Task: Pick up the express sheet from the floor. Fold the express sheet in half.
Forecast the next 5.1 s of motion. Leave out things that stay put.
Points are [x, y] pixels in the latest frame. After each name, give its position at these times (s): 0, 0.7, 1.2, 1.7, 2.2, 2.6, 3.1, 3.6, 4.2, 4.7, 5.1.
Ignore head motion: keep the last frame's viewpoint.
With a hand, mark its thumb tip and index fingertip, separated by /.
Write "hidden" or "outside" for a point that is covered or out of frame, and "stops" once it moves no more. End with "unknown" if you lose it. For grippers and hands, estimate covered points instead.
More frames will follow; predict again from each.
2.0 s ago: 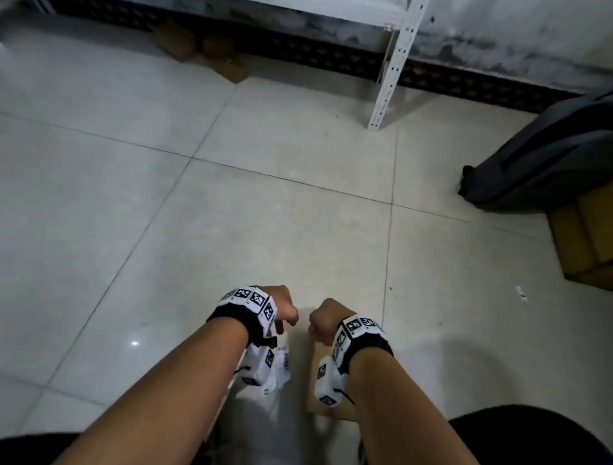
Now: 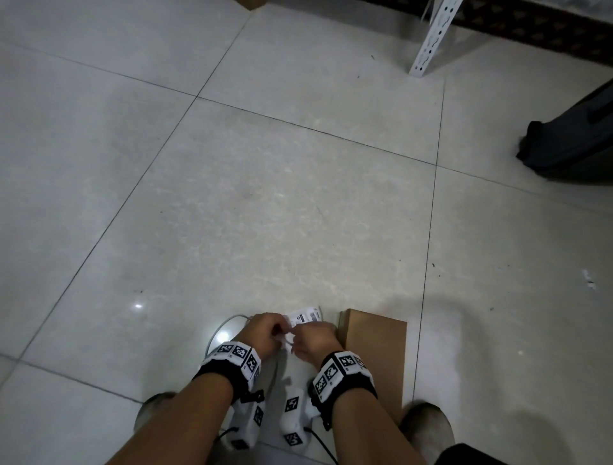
white printed express sheet: [302, 322] [303, 305] [360, 312] [331, 323] [341, 282] [329, 261] [399, 266] [414, 292] [408, 324] [405, 302] [386, 297]
small brown cardboard box: [374, 360] [374, 360] [374, 360] [371, 362] [375, 315] [367, 314] [373, 331] stops
left hand: [274, 341]/[288, 336] [291, 312]/[285, 316] [336, 318]/[337, 318] [332, 343]/[334, 334] [338, 311]/[336, 304] [321, 283]/[327, 273] [365, 299]/[377, 277] [384, 266]/[369, 241] [377, 287]/[376, 278] [381, 291]/[384, 284] [373, 291]/[371, 281]
right hand: [292, 342]/[292, 340] [317, 312]/[319, 303] [370, 319]/[371, 303] [383, 345]/[382, 361] [384, 300]/[385, 317] [381, 304]/[387, 318] [391, 259]/[386, 278] [412, 284]/[405, 276] [399, 299]/[395, 291] [390, 283]/[390, 297] [382, 294]/[376, 295]

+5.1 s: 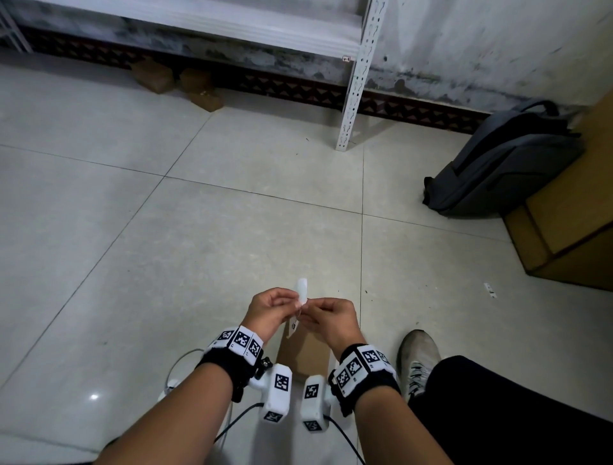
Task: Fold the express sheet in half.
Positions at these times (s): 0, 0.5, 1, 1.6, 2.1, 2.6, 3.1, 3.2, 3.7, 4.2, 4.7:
white printed express sheet: [300, 303] [297, 302] [298, 308] [313, 321] [311, 301] [304, 324] [304, 336] [301, 334] [301, 322] [300, 334] [299, 331]
left hand: [298, 306]/[297, 298] [298, 314]/[295, 305] [297, 311]/[299, 306] [299, 317]/[302, 316] [292, 311]/[295, 313] [298, 316]/[298, 324] [302, 316]/[303, 318] [299, 316]/[301, 317] [292, 313]/[297, 315] [297, 328]/[289, 328] [296, 314]/[299, 320]
right hand: [304, 307]/[302, 309] [303, 315]/[299, 316] [302, 314]/[300, 314] [304, 318]/[304, 320] [308, 316]/[303, 320] [313, 314]/[301, 315] [305, 319]/[304, 323] [305, 319]/[304, 323] [314, 319]/[310, 319] [308, 322]/[302, 329] [312, 319]/[308, 326]

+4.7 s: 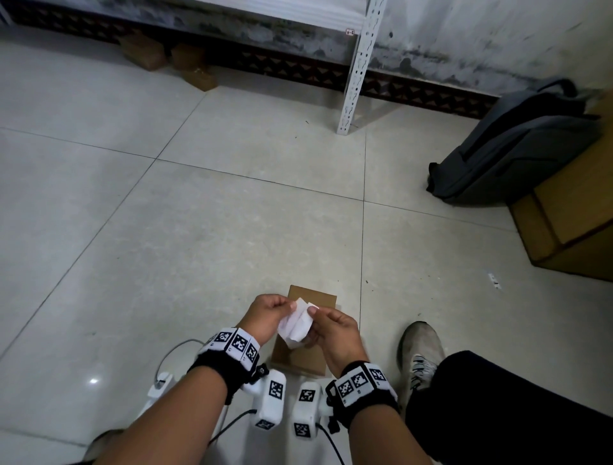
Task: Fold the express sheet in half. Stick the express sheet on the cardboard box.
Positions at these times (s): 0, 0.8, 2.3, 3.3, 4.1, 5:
white printed express sheet: [297, 323] [301, 320] [308, 314] [319, 311] [327, 325] [334, 321]
white backing paper: hidden hidden [284, 308] [271, 312] [240, 340] [231, 356]
left hand: [293, 306]/[297, 312] [293, 297]/[294, 303] [283, 307]/[270, 307] [262, 308]/[248, 310] [224, 327]/[243, 316] [318, 334]/[321, 323]
right hand: [310, 311]/[306, 317] [317, 311]/[310, 310] [311, 305]/[303, 310] [335, 307]/[329, 316] [338, 317]/[335, 326] [336, 319]/[349, 314]

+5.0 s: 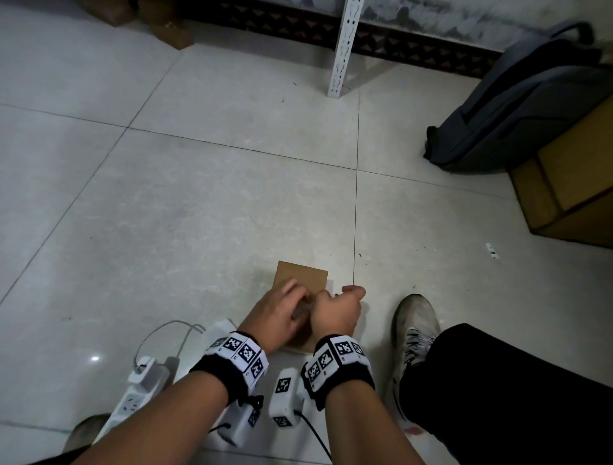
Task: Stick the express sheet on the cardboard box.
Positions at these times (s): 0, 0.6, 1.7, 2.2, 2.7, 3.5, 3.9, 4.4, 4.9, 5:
white printed express sheet: [324, 298] [323, 304] [295, 285] [282, 292] [279, 296] stops
left hand: [307, 313]/[310, 301] [320, 312]/[317, 309] [277, 304]/[281, 276] [264, 292]/[263, 269] [263, 310]/[269, 283] [264, 316]/[269, 272] [266, 320]/[273, 274] stops
right hand: [326, 296]/[341, 290] [333, 302]/[328, 297] [307, 300]/[314, 285] [286, 305]/[295, 276] [279, 311]/[289, 276] [286, 315]/[287, 274] [288, 314]/[292, 274] stops

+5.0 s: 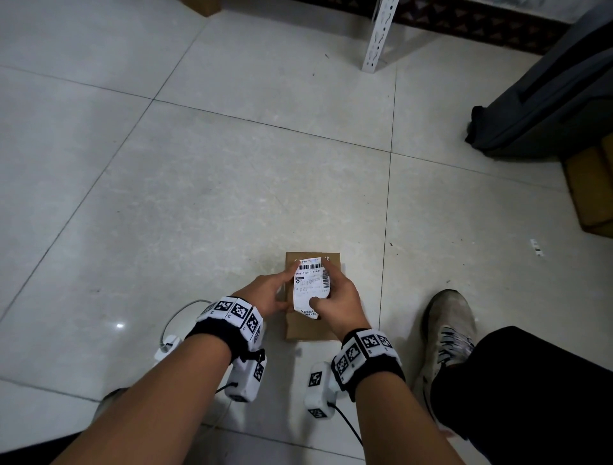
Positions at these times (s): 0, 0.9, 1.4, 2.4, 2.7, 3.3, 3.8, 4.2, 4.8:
left hand: [293, 309]/[299, 262] [292, 303]/[302, 258] [295, 304]/[304, 261] [295, 304]/[302, 258] [294, 303]/[303, 258] [292, 304]/[300, 260] [291, 307]/[299, 261] [300, 286]/[299, 261] [296, 334]/[295, 262]
right hand: [315, 305]/[322, 263] [312, 304]/[320, 267] [314, 306]/[321, 263] [311, 303]/[315, 274] [308, 306]/[320, 275] [318, 316]/[322, 289] [328, 319]/[326, 325] stops

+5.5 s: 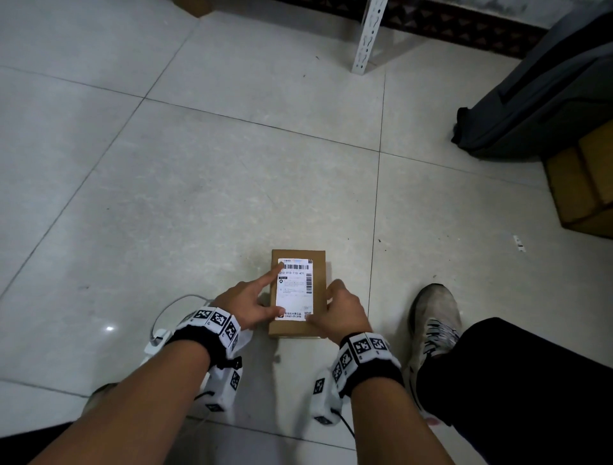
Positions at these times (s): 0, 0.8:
right hand: [308, 318]/[324, 301] [314, 319]/[313, 261]

